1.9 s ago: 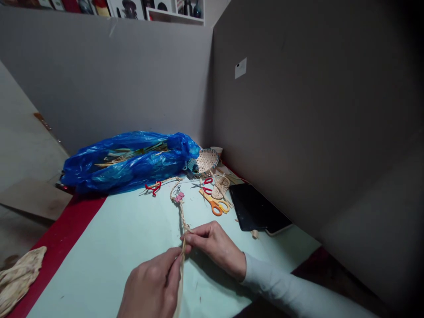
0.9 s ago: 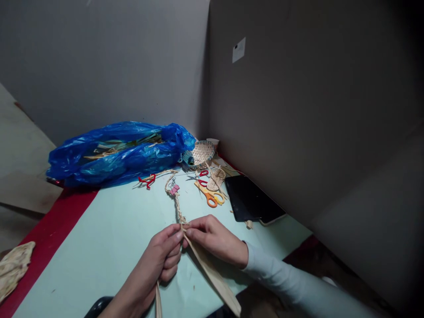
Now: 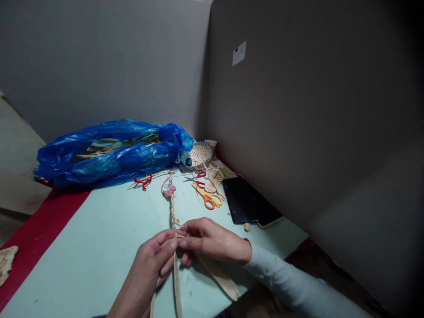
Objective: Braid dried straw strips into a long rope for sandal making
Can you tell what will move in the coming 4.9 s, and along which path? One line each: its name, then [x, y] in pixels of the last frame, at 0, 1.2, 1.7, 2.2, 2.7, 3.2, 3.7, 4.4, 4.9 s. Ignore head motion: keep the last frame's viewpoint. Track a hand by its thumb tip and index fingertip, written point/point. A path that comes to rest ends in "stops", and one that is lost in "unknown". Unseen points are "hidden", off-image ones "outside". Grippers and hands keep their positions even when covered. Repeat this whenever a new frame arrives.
right hand: [177, 242]/[181, 249] [181, 236]/[182, 245] [179, 242]/[182, 249] [189, 259]/[181, 255] [178, 237]/[180, 245] [182, 242]/[181, 254] [181, 243]/[181, 258] [190, 243]/[188, 254] [188, 268]/[186, 264]

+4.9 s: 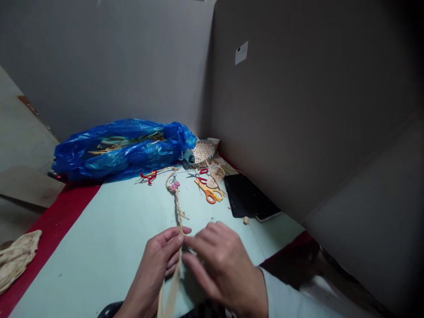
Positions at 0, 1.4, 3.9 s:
left hand: [189, 231]/[191, 231] [184, 251]/[187, 248] [188, 247]/[185, 248]
right hand: [188, 250]/[187, 248] [186, 233]/[185, 247] [190, 233]/[188, 247]

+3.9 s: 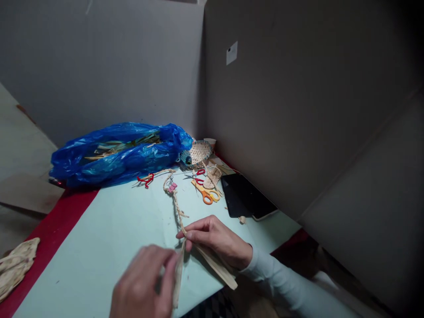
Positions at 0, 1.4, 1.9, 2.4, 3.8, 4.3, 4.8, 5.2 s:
left hand: [183, 249]/[181, 251] [187, 239]/[186, 231] [170, 259]/[174, 262] unknown
right hand: [185, 235]/[183, 249] [185, 236]/[184, 235] [183, 243]/[179, 250] [181, 245]/[181, 255] [182, 244]/[180, 258] [186, 246]/[197, 263] [186, 245]/[186, 267] [188, 245]/[185, 267]

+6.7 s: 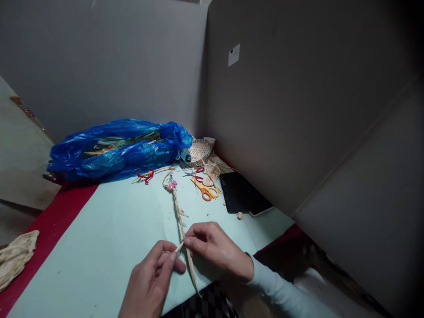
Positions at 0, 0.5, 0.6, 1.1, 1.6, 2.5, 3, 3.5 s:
right hand: [184, 241]/[185, 250] [183, 241]/[182, 252] [184, 242]/[184, 253] [195, 246]/[192, 255] [190, 259]/[187, 254] [184, 249]/[190, 263] [183, 244]/[184, 263] [190, 244]/[182, 256]

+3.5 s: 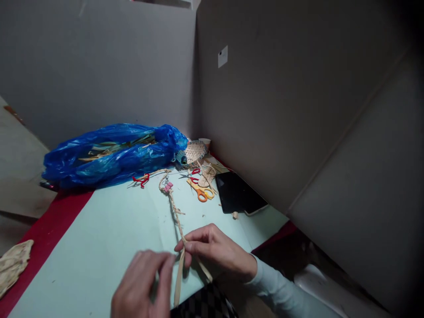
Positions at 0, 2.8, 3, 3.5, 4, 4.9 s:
braided straw rope with red tie: [175, 213] [156, 205] [141, 203] [135, 193] [131, 185] [138, 183]
pink binder clip: [168, 187] [155, 185] [156, 184] [158, 184] [161, 181] [162, 176]
left hand: [176, 254]/[176, 252] [123, 250]/[127, 259] [101, 232]/[100, 246] unknown
right hand: [184, 246]/[177, 258] [161, 182]/[166, 185] [160, 182]/[167, 185] [161, 182]/[165, 185] [163, 180]/[165, 183] [164, 175]/[166, 179]

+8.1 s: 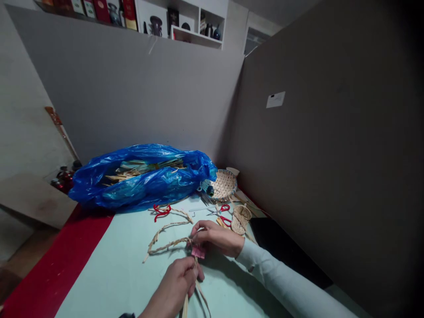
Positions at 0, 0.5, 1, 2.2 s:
braided straw rope with red tie: [159, 240] [181, 224] [189, 177] [186, 182]
pink binder clip: [198, 252] [211, 272] hidden [191, 216]
left hand: [201, 271]/[202, 280] [207, 297]/[208, 312] unknown
right hand: [191, 241]/[191, 237] [158, 204]/[163, 200] [180, 121]/[177, 121] [197, 211]/[194, 214]

